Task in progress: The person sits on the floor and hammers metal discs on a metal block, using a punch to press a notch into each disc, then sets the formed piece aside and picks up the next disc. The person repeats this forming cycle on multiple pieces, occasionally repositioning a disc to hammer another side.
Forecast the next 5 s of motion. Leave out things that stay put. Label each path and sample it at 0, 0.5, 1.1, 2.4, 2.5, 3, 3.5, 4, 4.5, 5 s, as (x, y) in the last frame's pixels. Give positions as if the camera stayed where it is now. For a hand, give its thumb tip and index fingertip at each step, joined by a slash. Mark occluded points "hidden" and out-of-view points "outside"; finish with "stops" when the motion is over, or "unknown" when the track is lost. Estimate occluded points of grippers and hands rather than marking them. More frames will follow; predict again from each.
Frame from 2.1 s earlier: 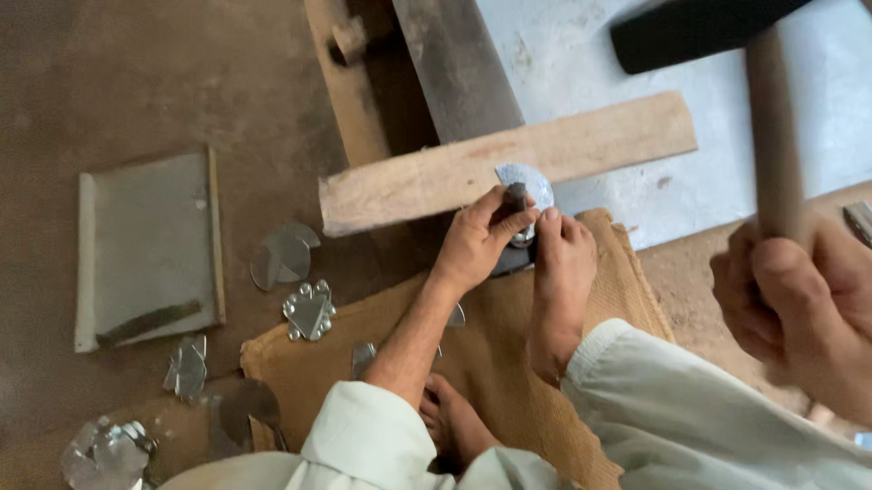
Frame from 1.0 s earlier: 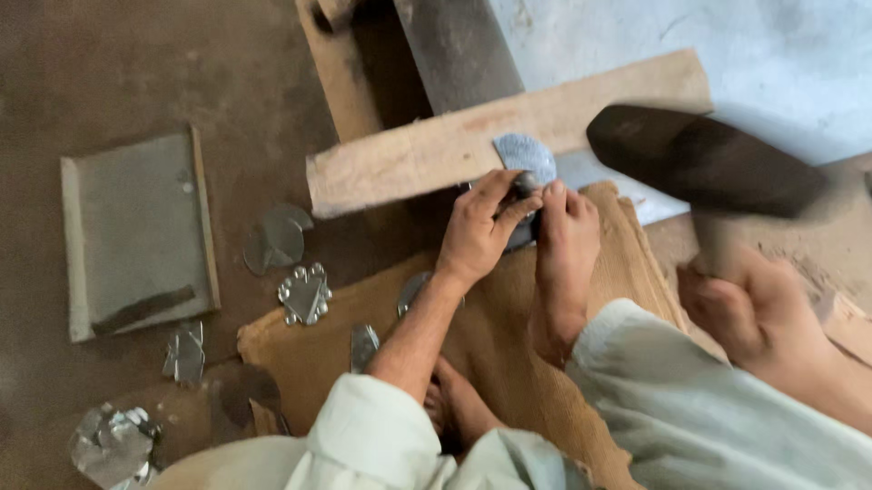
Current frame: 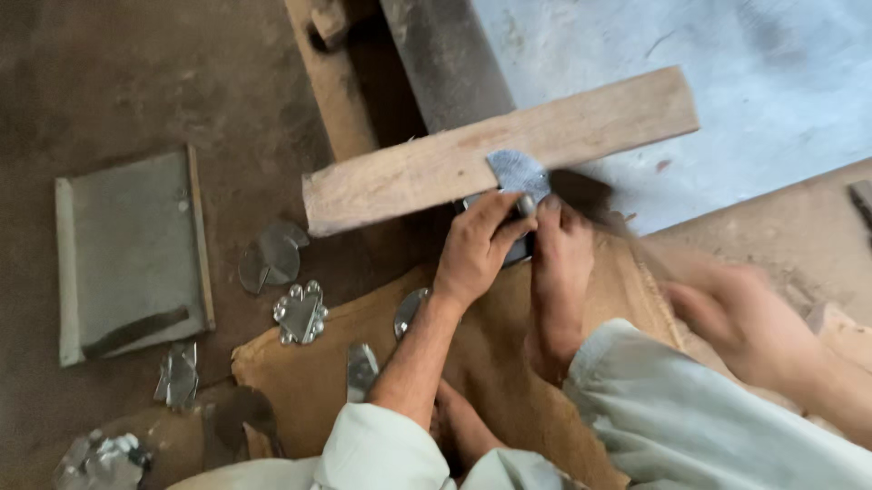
wooden-handled hammer: (624, 234) (590, 264) (592, 262) (646, 309) (646, 309) (646, 309) (646, 309) (646, 309) (646, 309) (596, 211)
steel punch: (525, 207) (483, 181) (476, 183) (432, 198) (449, 220) (446, 233) (425, 224) (502, 193) (506, 188) (510, 212)
notched metal disc: (520, 177) (520, 177) (520, 177) (522, 162) (511, 171) (500, 188) (502, 190) (494, 194) stops
left hand: (531, 220)/(524, 197) (493, 186)/(494, 178) (486, 183)/(491, 182) (484, 191)/(467, 190) (489, 203)/(483, 215) (484, 217)/(462, 226) (446, 199)/(438, 211) (520, 207)/(519, 189) (521, 203)/(519, 186) (531, 213)/(524, 190)
right hand: (664, 298)/(665, 312) (625, 306)/(635, 320) (625, 306)/(631, 316) (572, 187)/(568, 192) (556, 190)/(552, 197) (533, 204)/(546, 211) (535, 207)/(550, 214) (585, 189)/(587, 191) (556, 201)/(546, 218) (637, 273)/(645, 287)

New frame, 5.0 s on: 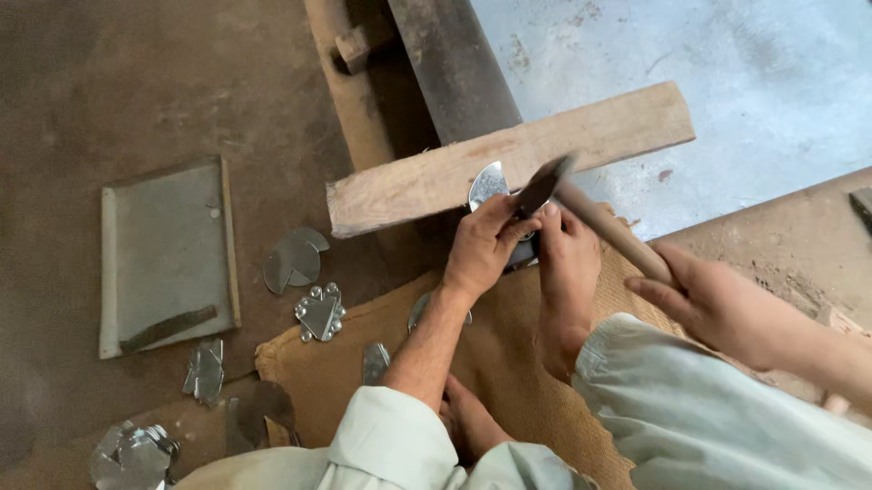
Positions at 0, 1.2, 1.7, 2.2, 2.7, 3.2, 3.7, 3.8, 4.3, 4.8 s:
wooden-handled hammer: (599, 218) (611, 213) (624, 240) (585, 256) (612, 261) (609, 238) (654, 313) (654, 313) hidden hidden
steel punch: (518, 218) (525, 211) (491, 187) (499, 193) (489, 192) (523, 210) (493, 229) (487, 233) (454, 253) (408, 277)
notched metal disc: (492, 193) (492, 193) (492, 193) (492, 193) (492, 193) (492, 193) (516, 179) (530, 173) (503, 254) (449, 247)
left hand: (537, 218)/(531, 198) (535, 216)/(530, 196) (501, 191)/(504, 183) (512, 202)/(509, 187) (495, 197)/(497, 182) (533, 218)/(521, 199) (482, 222)/(490, 210) (486, 210)/(498, 201) (489, 257)/(461, 259) (439, 264)/(430, 280)
right hand: (637, 274)/(645, 288) (651, 275)/(659, 293) (669, 301)/(684, 326) (644, 305)/(650, 325) (650, 318)/(656, 330) (675, 316)/(679, 325) (572, 248)/(577, 237) (637, 270)/(644, 257) (528, 263)/(540, 272) (550, 267)/(562, 235)

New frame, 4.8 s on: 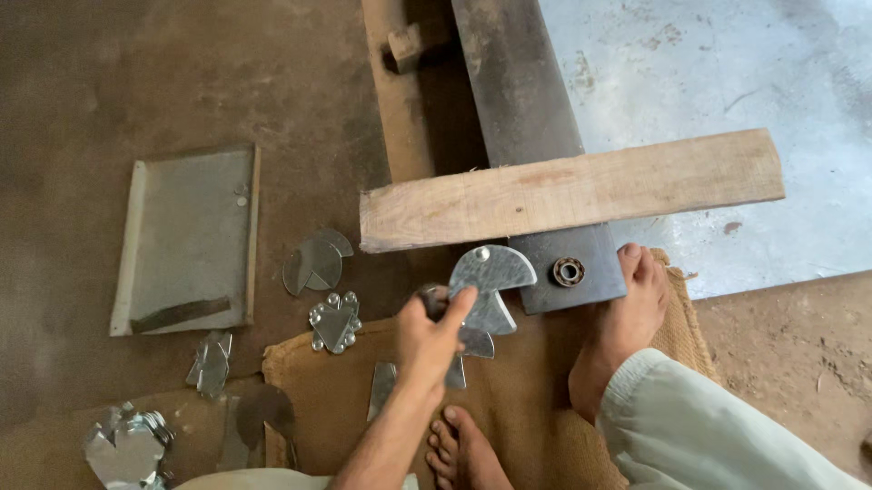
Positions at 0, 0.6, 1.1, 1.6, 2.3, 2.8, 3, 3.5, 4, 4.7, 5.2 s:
wooden-handled hammer: hidden (691, 319) (619, 305) (764, 382) hidden hidden hidden hidden (717, 396) (717, 396) (618, 166)
steel punch: (435, 301) (495, 279) (495, 275) (412, 327) (422, 309) (384, 297) (366, 291) (312, 274) (285, 237) (465, 125) (459, 131)
notched metal disc: (488, 284) (541, 273) (541, 275) (451, 342) (460, 345) (452, 345) stops
notched metal disc: (313, 261) (313, 261) (313, 261) (313, 261) (313, 261) (313, 261) (314, 262) (336, 251) (366, 184) (523, 104) (516, 123)
left hand: (470, 293)/(458, 307) (531, 276)/(502, 291) (531, 275)/(503, 285) (441, 336)/(420, 330) (451, 299)/(434, 303) (328, 267)/(289, 272) (332, 270)/(272, 270) (353, 264)/(332, 269) (328, 206)/(305, 198) (495, 128)/(479, 130) (500, 138)/(483, 141)
right hand: (594, 317)/(612, 284) (708, 388)/(709, 318) (671, 389)/(662, 330) (439, 385)/(417, 405) (566, 308)/(575, 278) (444, 366)/(432, 375) (443, 389)/(422, 416) (600, 309)/(591, 268) (576, 260)/(572, 213) (562, 278)/(567, 251) (678, 278)/(678, 237)

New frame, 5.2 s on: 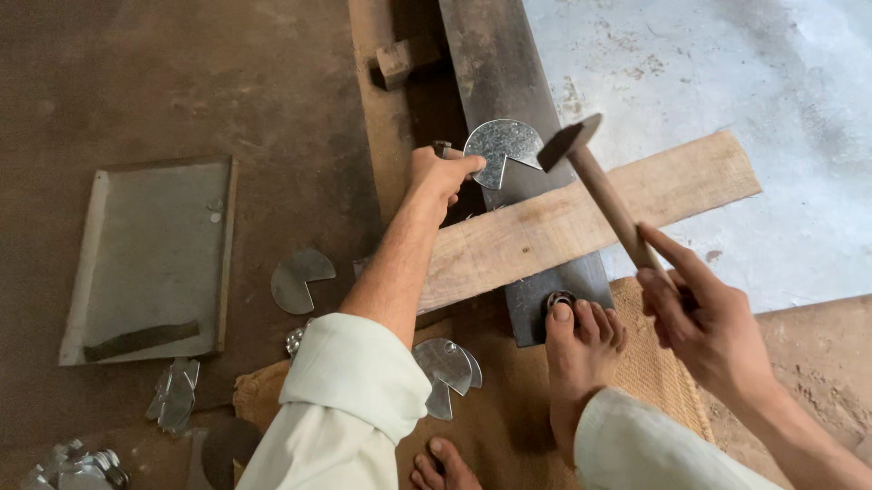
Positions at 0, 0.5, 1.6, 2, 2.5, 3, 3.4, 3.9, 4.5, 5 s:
wooden-handled hammer: (602, 193) (569, 175) (609, 191) (810, 428) stops
steel punch: (446, 151) (448, 151) (441, 152) (459, 277) (449, 257) (480, 276) (516, 318) (483, 275) (490, 286) (485, 288)
notched metal disc: (504, 147) (500, 149) (496, 146) (535, 229) (518, 218) (575, 251) (562, 257) (592, 232) (559, 258) (556, 267)
left hand: (486, 160)/(469, 162) (488, 159)/(466, 160) (479, 157)/(459, 158) (489, 246)/(476, 243) (474, 230)/(460, 221) (522, 258)/(512, 246) (516, 284)/(531, 252) (539, 256)/(492, 231) (531, 279)/(505, 279) (530, 288)/(491, 289)
right hand: (659, 304)/(658, 263) (608, 255)/(609, 210) (614, 263)/(616, 214) (546, 323)/(546, 297) (668, 234)/(682, 242) (627, 277)/(650, 227) (599, 283)/(588, 247) (618, 244)/(630, 213) (580, 269)/(590, 275) (577, 282)/(588, 288)

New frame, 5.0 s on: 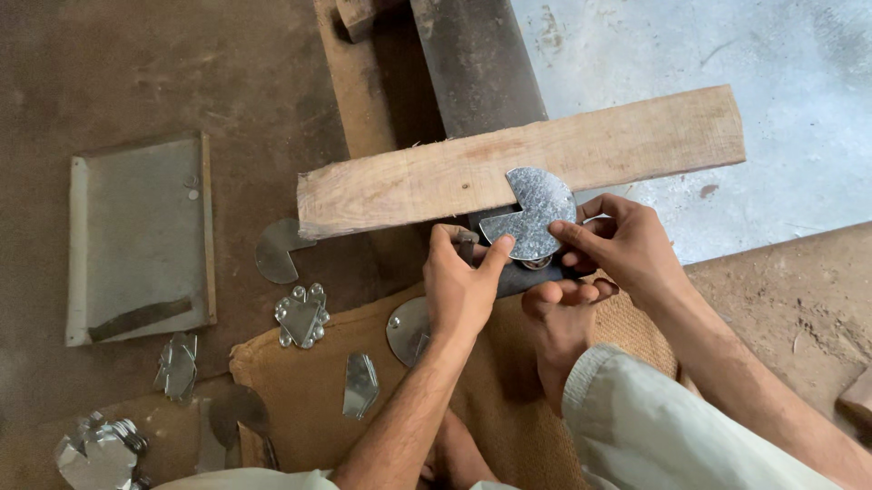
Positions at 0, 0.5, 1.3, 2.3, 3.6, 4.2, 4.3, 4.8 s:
wooden-handled hammer: (735, 359) (735, 359) (735, 359) (657, 253) outside (638, 269) (611, 286) (680, 255)
steel punch: (463, 242) (464, 244) (528, 213) (529, 205) (529, 220) (501, 198) (500, 200) (533, 217)
left hand: (509, 238)/(471, 243) (511, 242)/(470, 241) (542, 224)/(542, 211) (545, 219)/(536, 207) (548, 237)/(540, 220) (510, 197)/(516, 198) (507, 198)/(514, 192) (543, 229)/(540, 213)
right hand: (558, 228)/(573, 234) (559, 232)/(574, 239) (646, 221)/(653, 226) (733, 335)/(731, 357) (789, 353)/(766, 376) (694, 343)/(695, 364) (673, 355)/(666, 356) (648, 331)/(646, 341)

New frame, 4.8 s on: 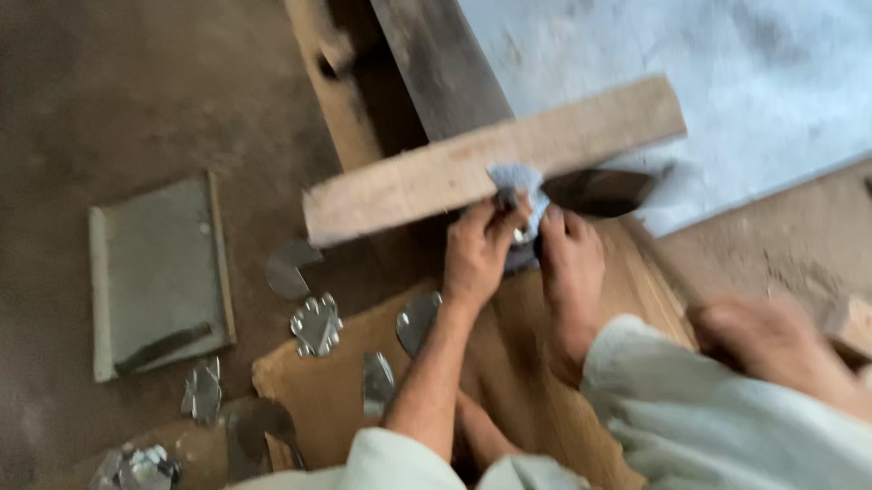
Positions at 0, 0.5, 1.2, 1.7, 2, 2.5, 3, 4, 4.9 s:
wooden-handled hammer: (640, 218) (570, 260) (659, 313) stops
steel punch: (511, 204) (481, 193) (436, 254) (467, 203) (426, 224) (451, 234) (445, 238) (430, 226) (513, 199)
notched metal disc: (520, 192) (520, 192) (520, 192) (539, 188) (497, 175) (500, 204) (501, 209) (503, 211) (502, 200)
left hand: (521, 213)/(517, 200) (487, 194)/(487, 182) (463, 229)/(471, 252) (491, 202)/(481, 200) (468, 200)/(446, 192) (487, 218)/(477, 232) (484, 222)/(472, 234) (462, 204)/(450, 216) (527, 219)/(522, 197)
right hand: (624, 287)/(627, 301) (653, 314)/(661, 336) (556, 229)/(549, 243) (589, 210)/(588, 186) (541, 198)/(552, 196) (533, 213)/(551, 213) (530, 220)/(552, 218) (537, 227)/(559, 228) (451, 359)/(422, 377)

